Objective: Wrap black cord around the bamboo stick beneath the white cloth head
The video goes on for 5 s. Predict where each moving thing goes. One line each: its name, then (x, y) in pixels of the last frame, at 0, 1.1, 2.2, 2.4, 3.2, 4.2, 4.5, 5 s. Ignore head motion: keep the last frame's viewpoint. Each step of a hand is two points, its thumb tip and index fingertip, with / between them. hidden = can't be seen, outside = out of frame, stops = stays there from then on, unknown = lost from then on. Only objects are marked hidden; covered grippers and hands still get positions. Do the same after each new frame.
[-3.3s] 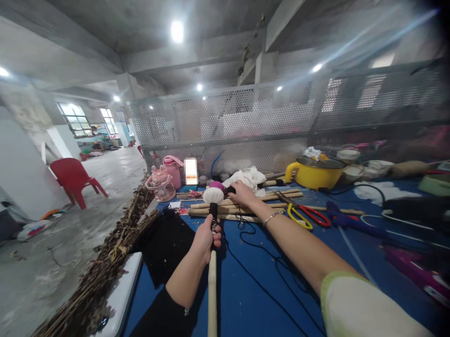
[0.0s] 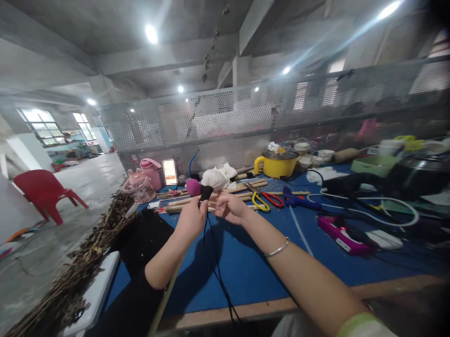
bamboo stick with white cloth head: (186, 245) (202, 247) (199, 243) stops
black cord: (217, 262) (228, 261) (232, 264) (232, 264) (238, 267) (239, 267) (239, 268) (241, 270)
left hand: (208, 201)/(206, 207) (204, 203)/(208, 199) (208, 210)/(207, 211) stops
right hand: (216, 208)/(207, 196) (209, 208)/(206, 209) (211, 207)/(215, 212) (211, 206)/(216, 211) (212, 207)/(215, 211) (213, 210)/(211, 211) (217, 207)/(215, 209) (215, 209)/(215, 210)

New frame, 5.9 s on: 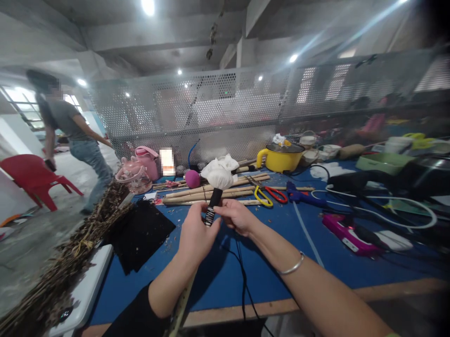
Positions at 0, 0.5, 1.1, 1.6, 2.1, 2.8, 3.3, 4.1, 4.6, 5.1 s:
bamboo stick with white cloth head: (198, 253) (198, 243) (197, 246) (198, 248) (207, 253) (197, 250) (201, 251) (203, 250) (200, 252) (198, 259)
left hand: (219, 218)/(209, 206) (208, 206)/(210, 206) (207, 207)/(209, 210) (208, 208)/(211, 206) (213, 210)/(223, 218) (213, 212)/(203, 207) (215, 213)/(210, 210) (211, 211)/(218, 213) (209, 211)/(214, 216) (211, 218)/(216, 222)
right hand: (212, 207)/(215, 210) (216, 206)/(216, 212) (216, 205)/(218, 211) (215, 206)/(219, 213) (219, 210)/(218, 206) (217, 207)/(222, 210) (217, 207)/(214, 202) (220, 212)/(218, 215) (217, 213)/(214, 216) (219, 223)/(213, 224)

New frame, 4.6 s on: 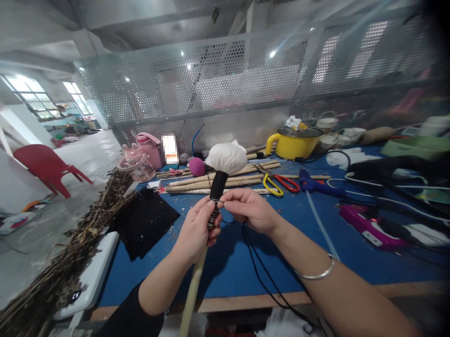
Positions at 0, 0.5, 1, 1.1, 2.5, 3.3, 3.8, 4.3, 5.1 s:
bamboo stick with white cloth head: (205, 244) (203, 252) (202, 320) (202, 326) (213, 322) (206, 253) (209, 237) stops
black cord: (255, 262) (256, 271) outside outside hidden (267, 273) (259, 251) (254, 248) (261, 249)
left hand: (215, 201)/(220, 207) (217, 209)/(223, 213) (215, 256)/(221, 268) (217, 261)/(223, 273) (224, 250)/(246, 244) (217, 202)/(222, 207) (217, 197)/(221, 200) (218, 199)/(221, 202) (216, 198)/(217, 199)
right hand: (224, 204)/(221, 207) (226, 215)/(219, 215) (228, 270)/(222, 266) (230, 275)/(224, 272) unknown

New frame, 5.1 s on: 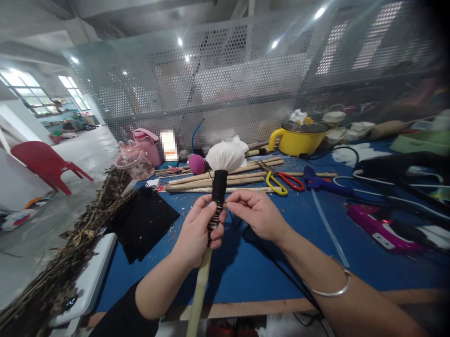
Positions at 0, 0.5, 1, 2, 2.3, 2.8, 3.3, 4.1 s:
bamboo stick with white cloth head: (210, 243) (208, 248) (206, 253) (208, 247) (208, 248) (218, 246) (212, 247) (212, 249)
black cord: (267, 257) (273, 259) (271, 265) (276, 261) (276, 260) (280, 264) (276, 267) (276, 266)
left hand: (217, 201)/(218, 201) (216, 203)/(219, 202) (221, 208)/(230, 218) (218, 204)/(223, 204) (217, 204)/(221, 205) (231, 206)/(223, 200) (224, 207)/(223, 207) (224, 209)/(222, 207)
right hand: (226, 204)/(225, 210) (227, 209)/(225, 214) (230, 215)/(221, 205) (229, 203)/(229, 206) (228, 203)/(231, 208) (224, 200)/(225, 198) (230, 204)/(232, 209) (231, 202)/(230, 207)

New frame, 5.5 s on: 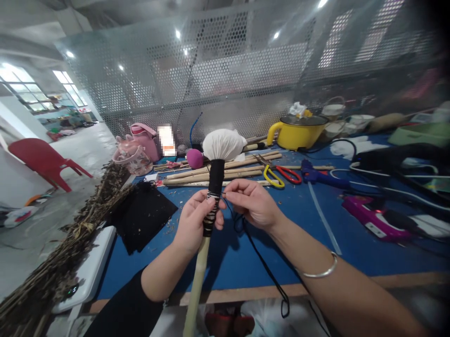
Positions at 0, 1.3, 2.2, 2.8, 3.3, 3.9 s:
bamboo stick with white cloth head: (206, 239) (204, 241) (200, 238) (197, 233) (198, 238) (197, 239)
black cord: (260, 256) (259, 254) (252, 250) (247, 246) (246, 255) (246, 253)
left hand: (215, 197)/(218, 199) (214, 199)/(205, 175) (226, 200)/(222, 194) (210, 194)/(217, 197) (212, 195)/(227, 190) (220, 199)/(214, 196)
right hand: (225, 194)/(226, 197) (226, 194)/(228, 200) (218, 190)/(222, 196) (221, 194)/(220, 197) (221, 198)/(215, 196) (217, 193)/(220, 196)

